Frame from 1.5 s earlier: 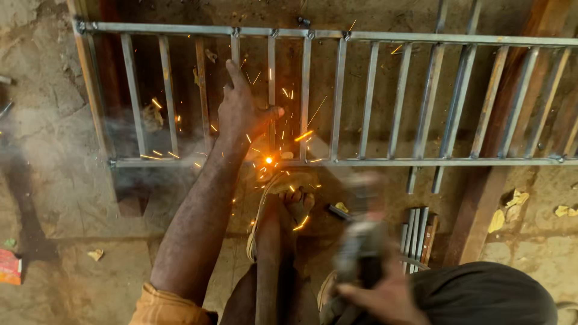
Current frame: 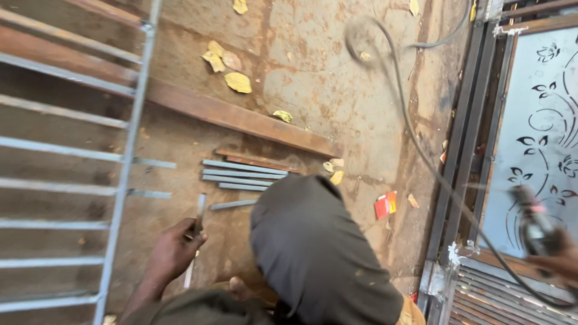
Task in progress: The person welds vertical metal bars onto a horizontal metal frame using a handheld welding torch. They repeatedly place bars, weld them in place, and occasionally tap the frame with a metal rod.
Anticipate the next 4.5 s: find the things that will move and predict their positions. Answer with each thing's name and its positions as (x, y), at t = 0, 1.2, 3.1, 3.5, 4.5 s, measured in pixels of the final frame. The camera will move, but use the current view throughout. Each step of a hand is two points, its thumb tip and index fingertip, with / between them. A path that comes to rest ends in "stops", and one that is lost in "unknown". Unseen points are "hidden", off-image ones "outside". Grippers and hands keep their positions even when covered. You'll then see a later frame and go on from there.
welding electrode holder with red jaw: (538, 230) (297, 58) (162, 117) (167, 116) (9, 167)
grey metal bar with rust patches: (194, 239) (108, 284) (10, 189) outside outside
left hand: (205, 237)/(199, 229) (142, 294)/(126, 291) outside outside outside
right hand: (513, 258)/(533, 229) (290, 76)/(300, 67) (198, 106)/(162, 118) (210, 119)/(164, 114) (82, 229)/outside

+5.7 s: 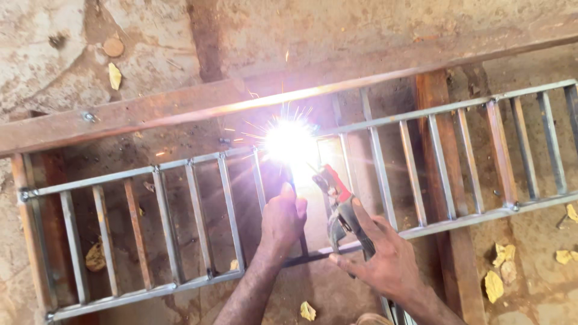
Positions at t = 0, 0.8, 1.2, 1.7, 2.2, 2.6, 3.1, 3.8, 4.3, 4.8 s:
welding electrode holder with red jaw: (346, 212) (348, 224) (421, 253) (402, 302) (402, 297) (395, 294) (383, 299) (382, 305) (379, 302) (413, 292)
grey metal bar with rust patches: (295, 203) (298, 207) (299, 209) (299, 221) (292, 214) (294, 212) (298, 211) (294, 186) (290, 181) (300, 184)
left hand: (302, 200)/(289, 192) (298, 198)/(286, 191) (297, 184)/(289, 185) (294, 184)/(288, 185) (299, 184)/(292, 180) (294, 181)/(290, 181) (296, 181)/(291, 180) (299, 185)/(287, 185) (296, 187)/(284, 182) (305, 182)/(292, 187)
right hand: (332, 263)/(354, 197) (332, 266)/(357, 200) (404, 314)/(436, 253) outside/(416, 293) outside/(413, 285) outside/(409, 282) outside/(394, 284) outside/(385, 290) outside/(386, 288) outside/(406, 293)

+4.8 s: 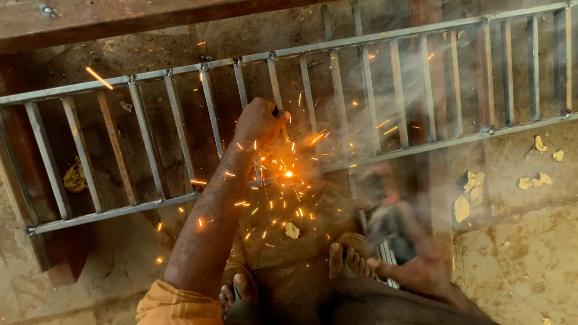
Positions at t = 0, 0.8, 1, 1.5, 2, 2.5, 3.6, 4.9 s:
welding electrode holder with red jaw: (390, 221) (476, 221) (474, 230) (514, 243) (530, 255) (535, 255) (469, 200) (460, 203)
grey square metal bar: (363, 230) (363, 230) (363, 230) (363, 230) (357, 205) (396, 206) (301, 110) (300, 101)
left hand: (288, 117)/(274, 123) (374, 277)/(372, 272) (383, 273)/(381, 265) (374, 279)/(373, 272) (347, 222)/(353, 215) (373, 229)/(368, 223) (298, 119)/(289, 117) (300, 105)/(286, 101)
right hand: (371, 263)/(383, 223) (440, 249)/(495, 215) (440, 254)/(498, 219) (465, 266)/(541, 241) (480, 273)/(552, 256) (485, 273)/(555, 256) (434, 229)/(484, 201) (431, 229)/(472, 196)

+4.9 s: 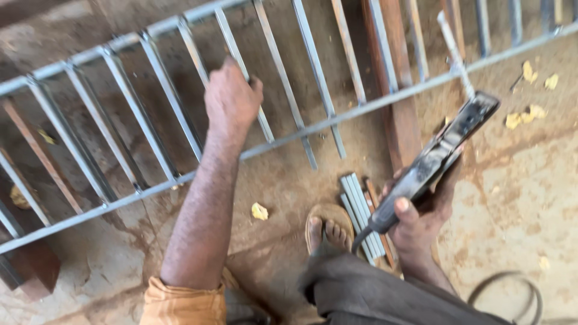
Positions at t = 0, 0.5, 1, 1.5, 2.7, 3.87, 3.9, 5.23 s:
welding electrode holder with red jaw: (435, 161) (425, 159) (422, 152) (409, 150) (306, 105) (306, 97) (305, 97) (350, 204)
grey square metal bar: (246, 77) (245, 79) (256, 99) (252, 90) (259, 93) (265, 96) (264, 96) (259, 105)
left hand: (254, 79)/(238, 78) (252, 82)/(241, 86) (254, 78)/(238, 72) (256, 78)/(233, 61) (265, 76)/(248, 65) (271, 81)/(262, 89) (272, 81)/(262, 89) (260, 78)/(240, 69)
right hand: (399, 197)/(453, 149) (392, 194)/(444, 144) (386, 193)/(440, 146) (377, 198)/(430, 142) (287, 149)/(313, 73) (290, 153)/(316, 77) (290, 152)/(316, 75) (342, 257)/(363, 190)

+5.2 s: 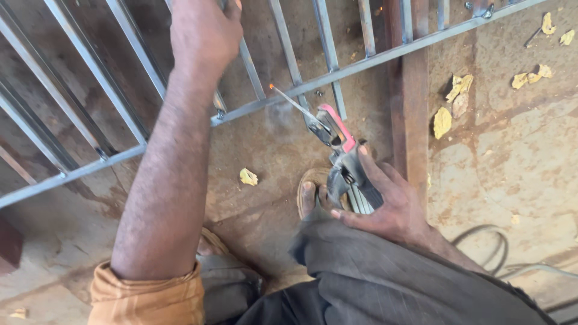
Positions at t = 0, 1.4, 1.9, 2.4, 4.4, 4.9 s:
welding electrode holder with red jaw: (350, 162) (333, 165) (333, 170) (336, 168) hidden (513, 159)
grey square metal bar: (242, 43) (226, 23) (212, 2) (216, 5) hidden (268, 59)
rusty brown metal bar: hidden (363, 152) hidden hidden hidden (352, 200)
left hand: (241, 5)/outside (234, 36)/outside (238, 40)/outside (241, 40)/outside (207, 241)/(208, 252) (348, 202)/(348, 193)
right hand: (338, 218)/(365, 146) (334, 220)/(329, 201) (345, 223)/(331, 221) (339, 219)/(333, 207) (397, 78)/(429, 67) (495, 154)/(535, 149)

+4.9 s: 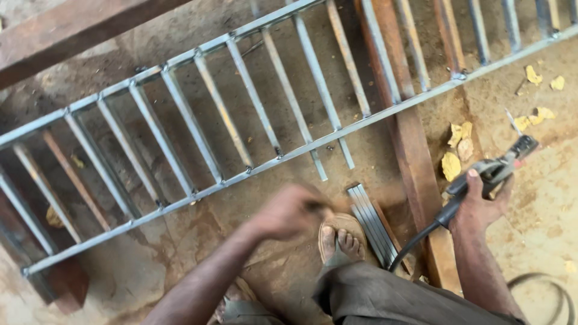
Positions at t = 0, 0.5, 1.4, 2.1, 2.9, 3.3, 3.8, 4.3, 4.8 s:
welding electrode holder with red jaw: (488, 176) (475, 166) (473, 164) (462, 164) (475, 159) (477, 162) (466, 159) (467, 147) (466, 155)
rusty brown metal bar: (314, 208) (278, 91) (283, 82) (284, 213) (271, 218) stops
rusty orange metal bar: (388, 235) (388, 235) (388, 235) (388, 235) (392, 231) (353, 227) (280, 69) (305, 112) (258, 208)
left hand: (323, 218)/(326, 211) (287, 98)/(276, 98) (291, 87)/(277, 83) (263, 237)/(267, 231) (383, 224)/(383, 220) (317, 253)/(327, 245) (291, 107)/(280, 94) (297, 161)/(290, 139) (337, 231)/(354, 222)
right hand: (469, 173)/(507, 165) (456, 169)/(498, 158) (452, 167)/(492, 157) (454, 163)/(495, 156) (453, 162)/(493, 152) (456, 163)/(498, 150) (447, 162)/(484, 146) (445, 158)/(487, 146) (442, 160)/(482, 148)

